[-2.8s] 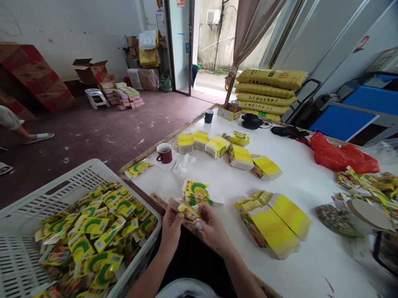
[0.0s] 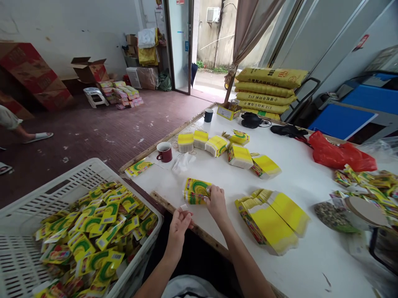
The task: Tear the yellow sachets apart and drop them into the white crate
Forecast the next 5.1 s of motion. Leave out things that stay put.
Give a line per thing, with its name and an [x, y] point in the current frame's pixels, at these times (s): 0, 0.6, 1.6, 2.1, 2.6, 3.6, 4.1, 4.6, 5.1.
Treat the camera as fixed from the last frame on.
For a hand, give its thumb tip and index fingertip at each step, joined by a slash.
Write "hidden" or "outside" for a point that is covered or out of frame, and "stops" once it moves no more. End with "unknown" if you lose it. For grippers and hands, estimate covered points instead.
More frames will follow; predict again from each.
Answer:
yellow sachet with green arc: [198, 189] [176, 209] [200, 220] [192, 218] [188, 216] hidden hidden hidden hidden
yellow sachet with green arc: hidden [198, 187] [198, 187] [198, 187] [198, 187] [198, 188] [183, 201] [188, 212] [193, 214]
right hand: [207, 197]/[207, 193] [179, 229]/[189, 217] [198, 210]/[199, 194] [195, 219]/[184, 203] [203, 221]/[190, 214] [206, 195]/[206, 192] [196, 212]/[199, 206] [192, 215]/[196, 214] [197, 220]/[189, 216]

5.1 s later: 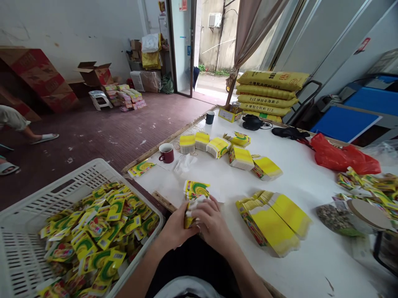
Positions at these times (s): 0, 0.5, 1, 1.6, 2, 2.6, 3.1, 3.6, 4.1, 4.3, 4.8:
yellow sachet with green arc: [194, 212] [198, 218] [191, 215] [148, 205] [110, 212] stops
yellow sachet with green arc: [198, 189] [198, 189] [198, 189] [198, 189] [198, 190] [178, 209] [181, 210] [193, 208] [199, 214] [198, 218] [194, 208]
left hand: [197, 229]/[194, 207] [199, 226]/[199, 209] [190, 223]/[189, 206] [158, 212]/[160, 205] [179, 208]/[177, 204] [180, 202]/[188, 196] [180, 204]/[182, 205] [191, 219]/[178, 190] [199, 224]/[196, 202] [196, 226]/[201, 211] [192, 222]/[189, 201]
right hand: [198, 219]/[190, 214] [196, 208]/[192, 199] [200, 219]/[187, 206] [199, 204]/[203, 188] [205, 199]/[206, 194] [190, 223]/[198, 216] [181, 227]/[191, 217] [207, 209]/[198, 209] [203, 205]/[190, 201] [199, 217]/[189, 205] [201, 211]/[193, 198]

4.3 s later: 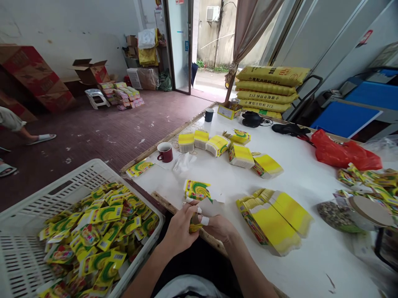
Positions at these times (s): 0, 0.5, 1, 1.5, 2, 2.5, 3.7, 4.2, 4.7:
yellow sachet with green arc: [198, 220] [194, 210] [193, 214] hidden hidden hidden hidden hidden hidden
yellow sachet with green arc: [198, 188] [198, 188] [198, 188] [199, 189] [193, 194] [182, 210] [184, 209] [182, 207] [186, 209]
left hand: [196, 227]/[201, 212] [192, 222]/[190, 201] [194, 225]/[191, 207] [171, 208]/[169, 205] [185, 214]/[182, 202] [188, 207]/[194, 202] [187, 206]/[193, 203] [182, 204]/[191, 200] [182, 207]/[184, 201]
right hand: [199, 219]/[189, 206] [201, 212]/[193, 199] [194, 223]/[193, 204] [206, 199]/[206, 194] [202, 204]/[205, 200] [191, 221]/[198, 217] [190, 219]/[199, 218] [188, 223]/[195, 213] [190, 220]/[198, 214]

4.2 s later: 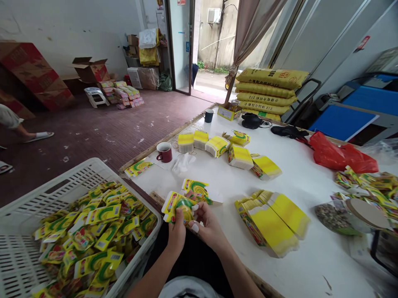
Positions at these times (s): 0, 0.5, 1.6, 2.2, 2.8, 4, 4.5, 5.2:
yellow sachet with green arc: [180, 208] [184, 209] [200, 219] [192, 214] [138, 218] hidden hidden hidden
yellow sachet with green arc: [196, 188] [196, 188] [196, 188] [196, 188] [196, 188] [173, 212] [187, 211] [192, 219]
left hand: [180, 205]/[189, 201] [181, 207]/[183, 201] [200, 228]/[201, 212] [195, 222]/[192, 205] [151, 223]/[156, 204] [165, 201]/[177, 202] [176, 206]/[171, 199] [196, 233]/[188, 205]
right hand: [186, 224]/[193, 214] [188, 221]/[196, 214] [202, 212]/[195, 196] [203, 217]/[193, 203] [209, 205]/[210, 196] [181, 231]/[189, 226] [204, 210]/[202, 212] [203, 205]/[210, 192]

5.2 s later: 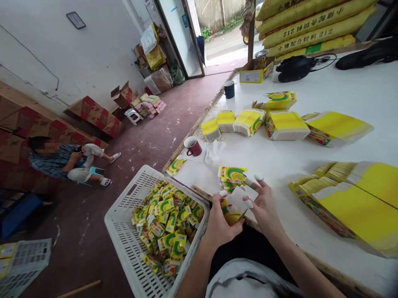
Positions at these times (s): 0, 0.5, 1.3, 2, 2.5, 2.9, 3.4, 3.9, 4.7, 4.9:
yellow sachet with green arc: [234, 175] [234, 175] [234, 175] [234, 175] [235, 175] [211, 204] [227, 201] [232, 203] stops
left hand: [242, 221]/[226, 194] [249, 224]/[236, 197] [243, 219]/[234, 198] [242, 216]/[231, 197] [200, 198]/[205, 197] [202, 201]/[210, 192] [221, 198]/[215, 191] [240, 224]/[227, 195] [234, 213]/[220, 190] [232, 211]/[222, 194]
right hand: [242, 193]/[250, 176] [242, 193]/[231, 187] [238, 211]/[223, 196] [239, 210]/[235, 197] [245, 184]/[246, 179] [226, 215]/[231, 205] [236, 200]/[235, 199] [236, 206]/[229, 209] [235, 206]/[226, 188] [238, 201]/[230, 183]

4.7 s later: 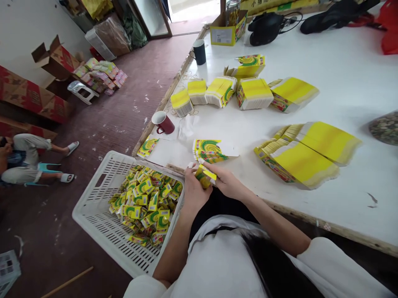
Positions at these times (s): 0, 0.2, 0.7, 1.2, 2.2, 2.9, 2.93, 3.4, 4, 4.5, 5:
yellow sachet with green arc: [205, 175] [205, 173] [203, 174] [137, 201] [137, 201] [137, 201] [137, 201] [137, 201] [137, 201] [137, 201] hidden
yellow sachet with green arc: [208, 148] [208, 148] [208, 148] [209, 148] [188, 177] [198, 175] [198, 176] [209, 182] [206, 173] [206, 173] hidden
left hand: [208, 183]/[194, 164] [207, 182]/[197, 168] [211, 184]/[200, 170] [185, 178]/[187, 171] [193, 184]/[188, 167] [191, 188]/[177, 162] [198, 190]/[184, 163] [216, 186]/[203, 169] [208, 183]/[198, 169] [213, 184]/[201, 170] [183, 174]/[183, 172]
right hand: [208, 176]/[199, 162] [210, 172]/[203, 156] [208, 180]/[203, 164] [216, 152]/[217, 148] [204, 180]/[203, 175] [211, 171]/[206, 176] [210, 174]/[205, 179] [205, 175]/[198, 167] [215, 173]/[202, 160] [209, 180]/[206, 162] [218, 154]/[218, 150]

